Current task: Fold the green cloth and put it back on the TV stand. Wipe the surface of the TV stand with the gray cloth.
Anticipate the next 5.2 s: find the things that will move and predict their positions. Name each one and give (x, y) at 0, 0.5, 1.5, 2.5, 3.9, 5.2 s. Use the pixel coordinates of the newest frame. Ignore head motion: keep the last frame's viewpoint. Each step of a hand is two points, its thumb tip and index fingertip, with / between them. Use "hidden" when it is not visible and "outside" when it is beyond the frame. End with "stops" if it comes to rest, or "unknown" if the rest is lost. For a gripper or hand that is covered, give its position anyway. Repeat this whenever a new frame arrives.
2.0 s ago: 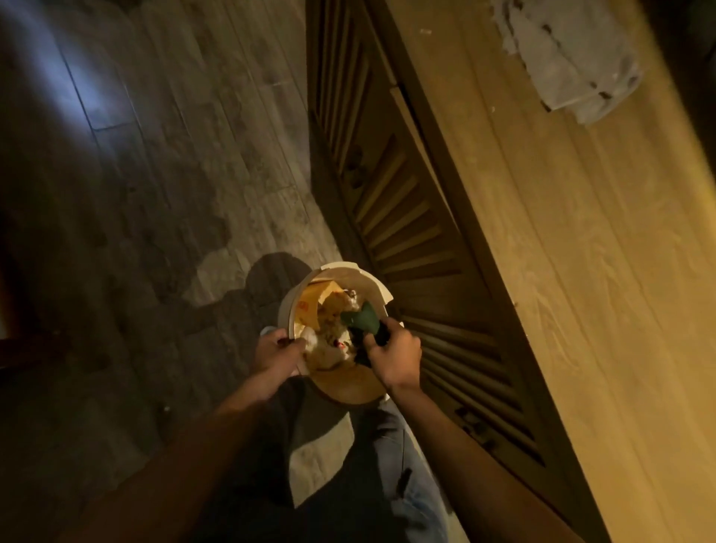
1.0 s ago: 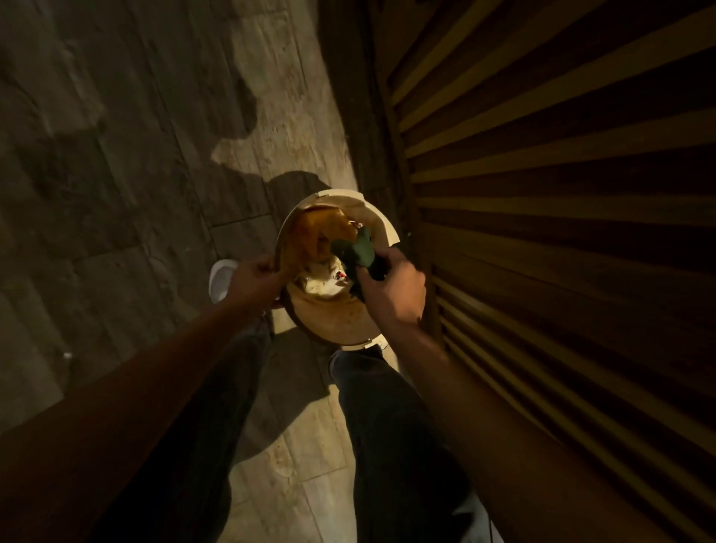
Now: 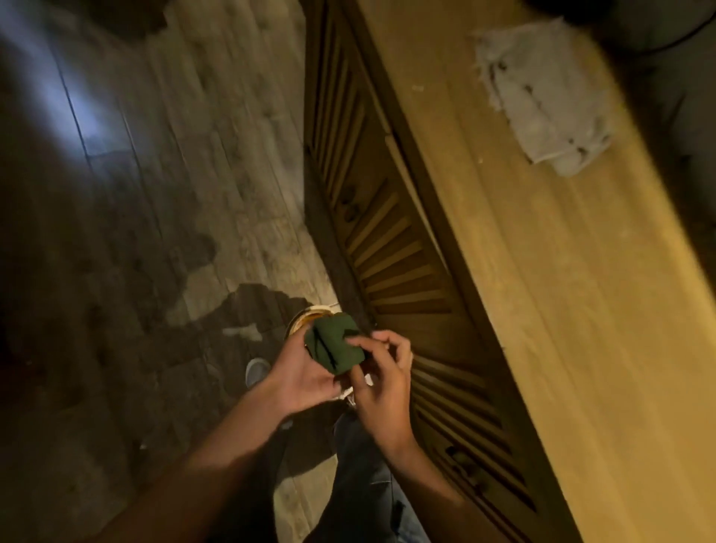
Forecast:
green cloth: (335, 343) (346, 304) (458, 284) (437, 145) (436, 139) (436, 139)
gray cloth: (545, 95) (545, 95) (545, 95) (545, 95) (620, 83) (586, 306)
left hand: (333, 323)/(357, 335) (358, 311)/(362, 284) (478, 296)/(475, 254) (438, 93)/(439, 92) (609, 37)/(616, 15) (568, 230)/(575, 223)
right hand: (354, 367)/(349, 342) (370, 345)/(389, 296) (539, 292)/(495, 288) (472, 155)/(463, 172) (650, 138)/(655, 134) (556, 288)/(563, 258)

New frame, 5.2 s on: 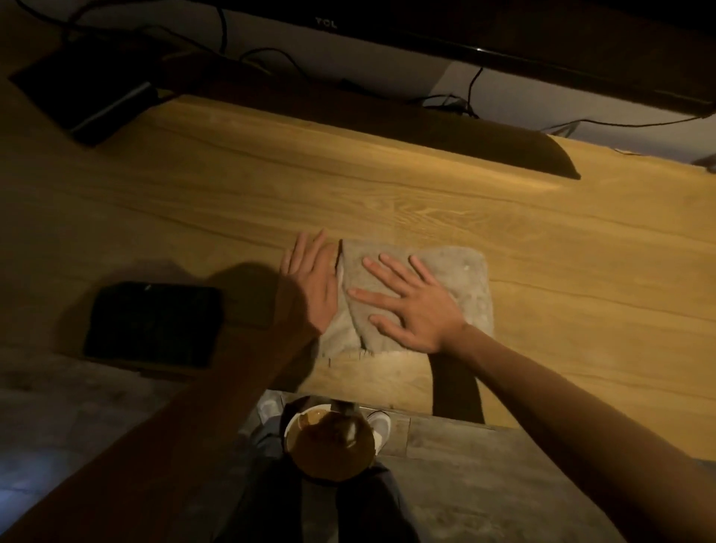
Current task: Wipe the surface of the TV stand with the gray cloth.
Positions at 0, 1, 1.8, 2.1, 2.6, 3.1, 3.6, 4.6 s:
gray cloth: (405, 300) (464, 251) (486, 321) (519, 226) (523, 160) (554, 309) (569, 401) (577, 174)
left hand: (330, 269)/(332, 246) (348, 254)/(348, 224) (408, 282)/(404, 246) (453, 245)/(442, 213) (452, 249)/(445, 211) (459, 254)/(453, 222) (499, 310)/(486, 274) (530, 270)/(513, 235)
right hand: (373, 317)/(353, 288) (436, 249)/(439, 217) (463, 338)/(445, 305) (481, 239)/(468, 211) (498, 154)/(504, 176) (523, 330)/(513, 294) (553, 414)/(531, 382) (563, 170)/(564, 130)

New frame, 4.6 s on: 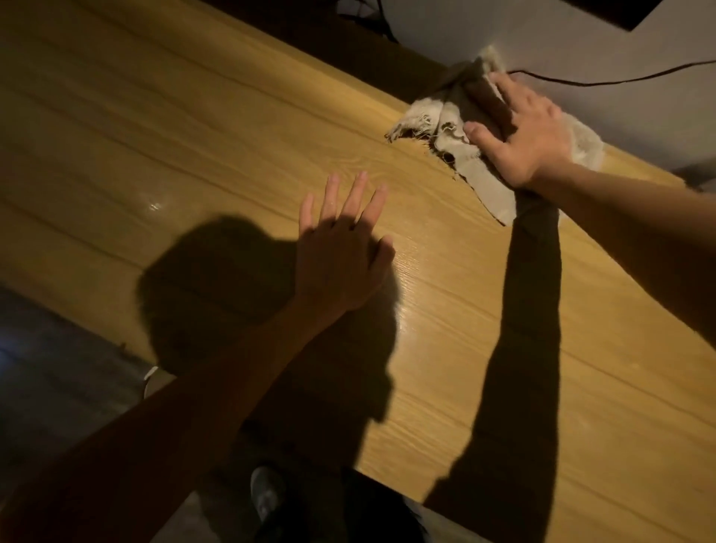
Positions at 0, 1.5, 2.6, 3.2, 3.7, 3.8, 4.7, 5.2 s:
gray cloth: (492, 134) (554, 295) (607, 439) (617, 533) outside outside outside outside
left hand: (385, 237)/(377, 186) (462, 280)/(458, 245) (486, 311)/(485, 264) (559, 395)/(573, 346) (640, 296)/(626, 251) (655, 278)/(635, 233) (657, 293)/(645, 242) (634, 420)/(632, 365)
right hand: (470, 120)/(493, 75) (513, 284)/(514, 235) (561, 433)/(565, 376) (591, 538)/(577, 484) (670, 314)/(650, 276) (681, 285)/(660, 248) outside outside

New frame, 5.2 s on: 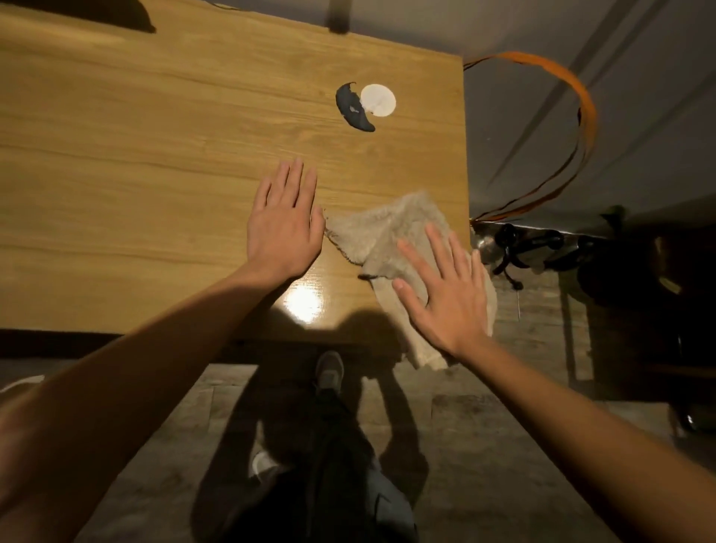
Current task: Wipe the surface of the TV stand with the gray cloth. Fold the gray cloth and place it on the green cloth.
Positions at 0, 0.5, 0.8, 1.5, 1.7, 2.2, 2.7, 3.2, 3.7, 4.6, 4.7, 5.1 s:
gray cloth: (414, 274) (408, 271) (410, 164) (452, 135) (451, 182) (448, 220) (442, 212) (381, 206) (272, 218) outside outside outside
left hand: (316, 206)/(307, 168) (317, 217)/(309, 189) (326, 179)/(316, 166) (326, 189)/(322, 169) (347, 224)/(344, 207) (362, 235)/(363, 248) (349, 215)/(352, 217) (367, 170)/(375, 131) (207, 178)/(212, 170) unknown
right hand: (400, 279)/(407, 239) (410, 285)/(388, 247) (416, 163)/(405, 133) (462, 116)/(461, 136) (453, 171)/(473, 162) (467, 213)/(482, 201) (417, 205)/(453, 170) (380, 174)/(350, 118) (353, 234)/(378, 210) outside outside outside

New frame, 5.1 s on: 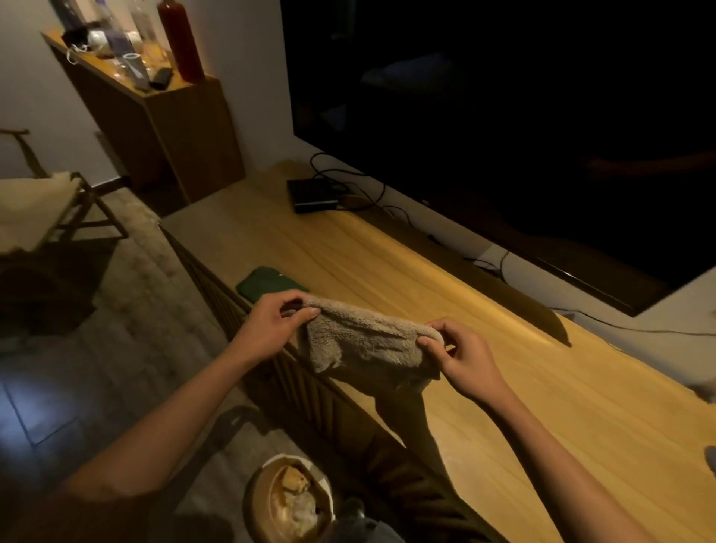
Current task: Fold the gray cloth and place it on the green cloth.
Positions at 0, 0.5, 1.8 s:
gray cloth: (369, 341) (308, 254) (314, 254)
left hand: (316, 310)/(322, 306) (268, 224)/(270, 219) (309, 218)/(310, 214)
right hand: (421, 339)/(418, 336) (352, 254)/(349, 251) (362, 241)/(365, 242)

